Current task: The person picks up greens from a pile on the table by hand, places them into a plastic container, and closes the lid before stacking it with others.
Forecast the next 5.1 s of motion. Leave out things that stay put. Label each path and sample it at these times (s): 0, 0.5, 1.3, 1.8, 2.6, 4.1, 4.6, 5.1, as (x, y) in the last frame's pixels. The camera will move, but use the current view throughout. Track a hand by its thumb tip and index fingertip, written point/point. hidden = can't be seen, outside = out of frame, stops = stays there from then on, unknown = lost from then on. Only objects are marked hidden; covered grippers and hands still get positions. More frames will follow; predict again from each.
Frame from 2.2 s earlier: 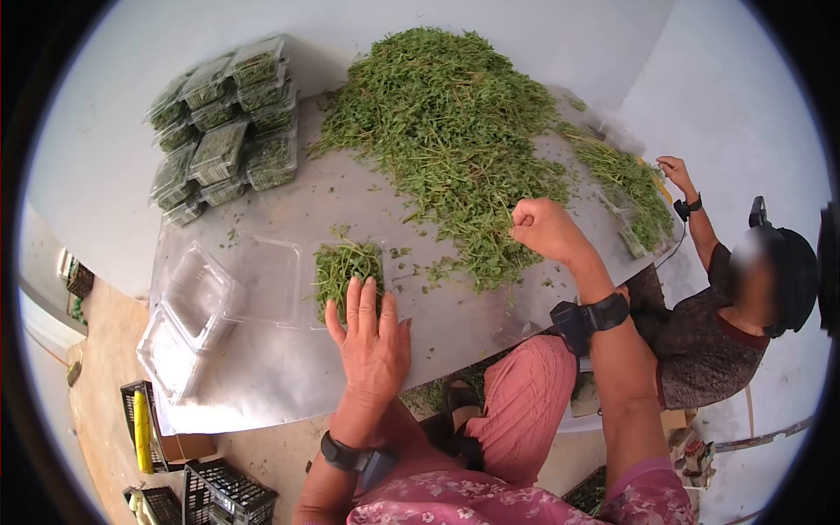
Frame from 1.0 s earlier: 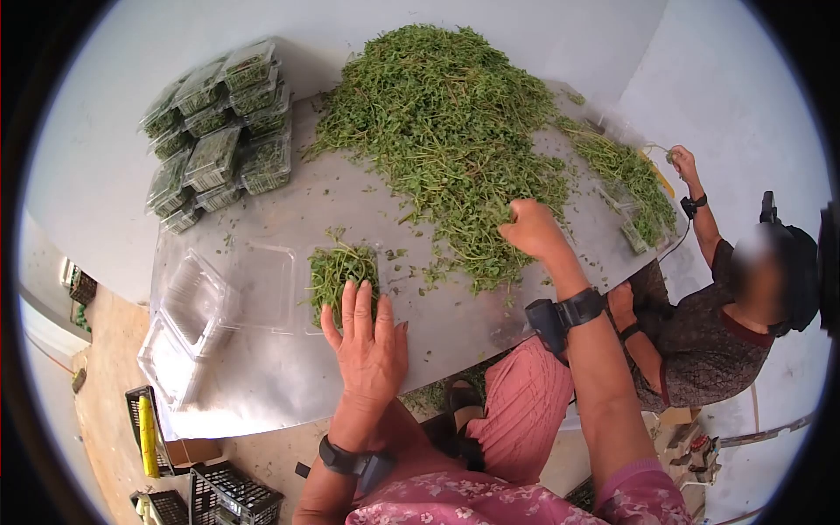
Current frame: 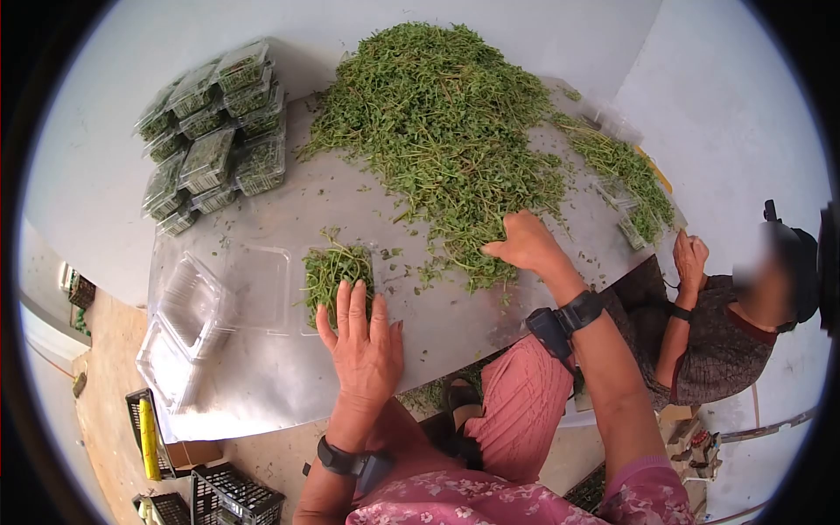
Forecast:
handful of leafy greens: hidden (511, 216) (496, 189) (330, 258) (335, 270) hidden hidden hidden
left hand: (392, 328)/(379, 297) (391, 328)/(379, 297) (390, 343)/(372, 313) (344, 356)/(314, 323) (359, 347)/(334, 317) (374, 333)/(326, 277) (377, 351)/(342, 305) unknown
right hand: (488, 243)/(517, 238) (513, 224)/(525, 216) (492, 197)/(503, 202) (331, 263)/(342, 265) (361, 279)/(359, 269) (382, 275)/(384, 265) (368, 278)/(370, 280) (387, 241)/(378, 237)

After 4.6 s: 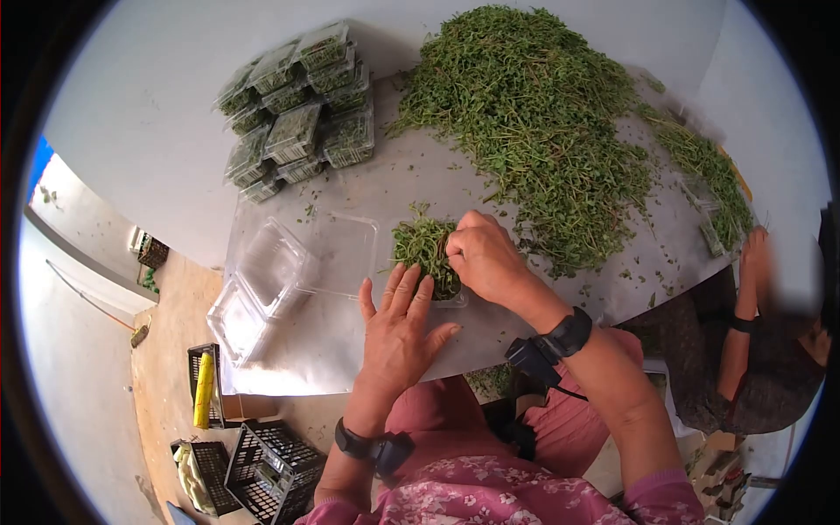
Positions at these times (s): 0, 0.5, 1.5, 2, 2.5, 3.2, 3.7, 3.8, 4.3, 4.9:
right hand: (454, 253)/(456, 256) (477, 218)/(467, 214) (468, 248)/(440, 231) (591, 226)/(603, 234) (591, 224)/(597, 223) (581, 219)/(585, 212) (568, 229)/(568, 216) (566, 225)/(569, 214) (547, 256)/(570, 233) (575, 213)/(605, 217)

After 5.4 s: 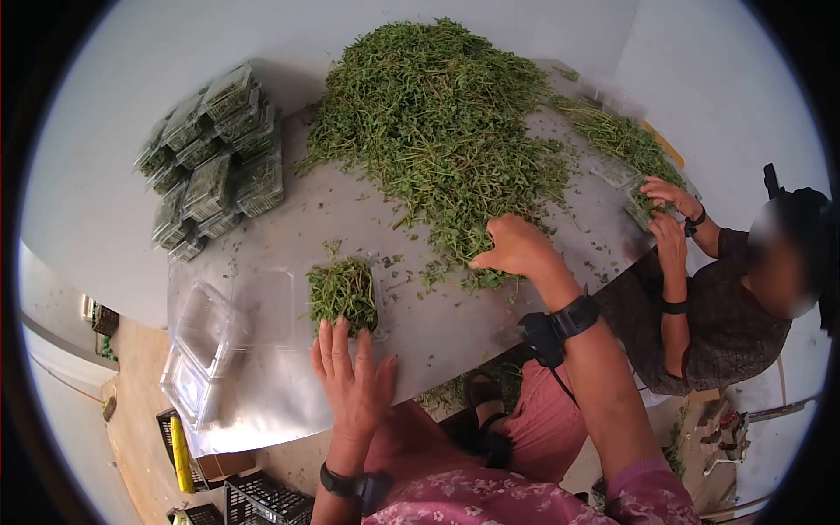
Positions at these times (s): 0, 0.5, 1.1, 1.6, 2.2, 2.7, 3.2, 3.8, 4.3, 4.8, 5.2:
handful of leafy greens: hidden hidden hidden (490, 227) (501, 225) (496, 242) (496, 229) (397, 248) (321, 312) (333, 291) (335, 285)
right hand: (480, 257)/(499, 244) (497, 236)/(506, 225) (483, 254)/(487, 238) (496, 241)/(500, 223) (507, 238)/(516, 220) (506, 253)/(516, 238) (497, 244)/(505, 213) (405, 265)/(400, 238) (316, 298)/(317, 293) (367, 264)/(346, 244) (364, 282)/(357, 265)

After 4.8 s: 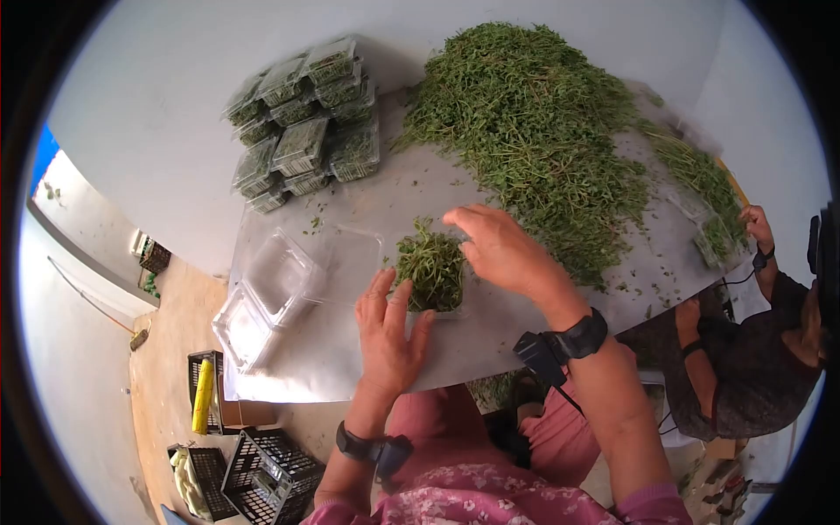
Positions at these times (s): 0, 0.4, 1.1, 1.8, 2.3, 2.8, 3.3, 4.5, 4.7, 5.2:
left hand: (425, 314)/(407, 279) (440, 310)/(416, 270) (429, 308)/(402, 271) (442, 318)/(418, 278) (438, 314)/(396, 273) (457, 315)/(409, 264) (435, 302)/(406, 267) (425, 301)/(412, 266) (425, 302)/(412, 266) (432, 300)/(416, 254)
right hand: (466, 242)/(449, 220) (456, 260)/(451, 243) (451, 260)/(429, 247) (434, 278)/(425, 277) (441, 282)/(421, 269) (437, 283)/(424, 272) (476, 229)/(454, 208) (446, 275)/(450, 268) (448, 273)/(455, 267) (440, 288)/(442, 278)

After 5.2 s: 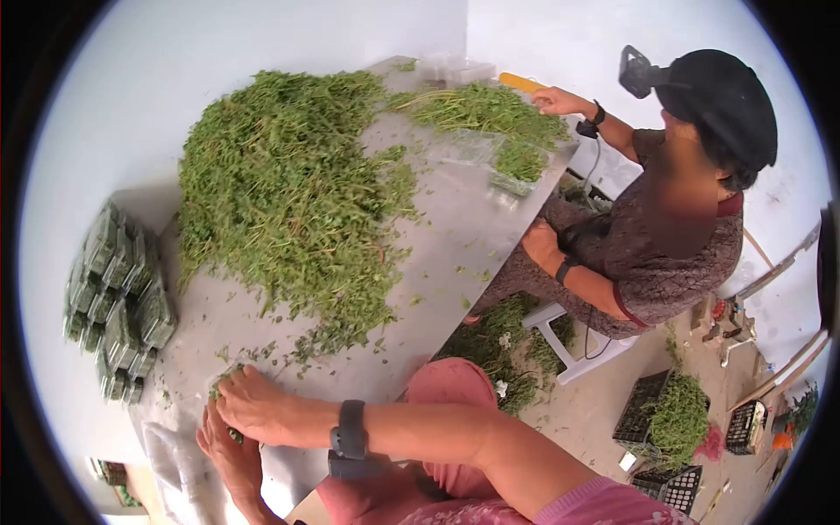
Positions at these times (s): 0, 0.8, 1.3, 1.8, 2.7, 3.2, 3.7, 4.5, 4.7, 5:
clear plastic clamshell container: (236, 408) (236, 408) (236, 408) (236, 408) (236, 408) (240, 408) (238, 407) (261, 401) (266, 405) (273, 425)
left hand: (254, 425)/(216, 398) (233, 474)/(233, 467) (229, 468)/(222, 462) (231, 472)/(224, 466) (206, 457)/(195, 447) (215, 453)/(196, 442) (234, 450)/(211, 430) (267, 470)/(261, 460) (230, 458)/(233, 454) (216, 400)/(226, 403)
right hand: (245, 418)/(242, 408) (237, 424)/(231, 421) (259, 437)/(254, 437) (259, 457)/(263, 454) (220, 388)/(219, 391) (236, 394)/(228, 401) (228, 349)/(218, 347) (257, 382)/(269, 368) (260, 388)/(267, 375) (267, 405)/(268, 392)

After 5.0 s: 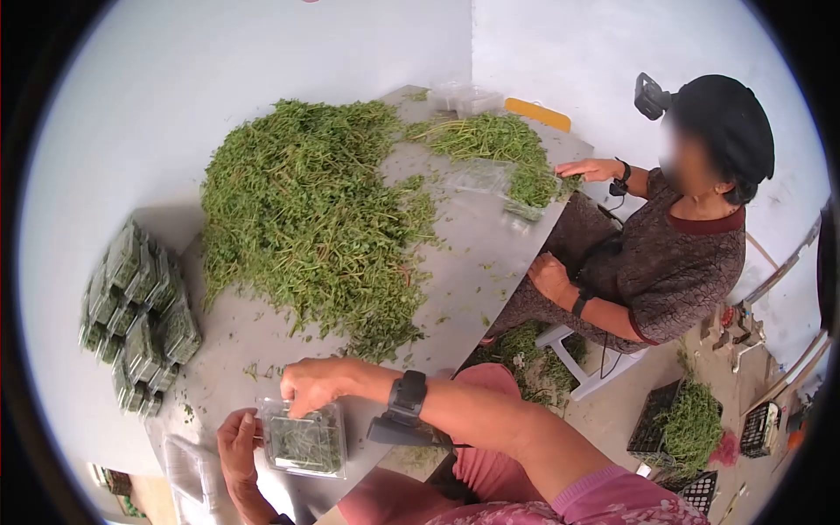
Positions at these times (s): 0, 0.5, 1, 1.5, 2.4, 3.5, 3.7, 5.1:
left hand: (246, 413)/(255, 416) (261, 414)/(270, 419) stops
right hand: (301, 417)/(300, 406) (305, 421)/(304, 414) (306, 425)/(302, 417) (290, 397)/(301, 390) (304, 383)/(328, 387) (304, 378)/(325, 385) (303, 379)/(322, 386) (310, 380)/(321, 379)

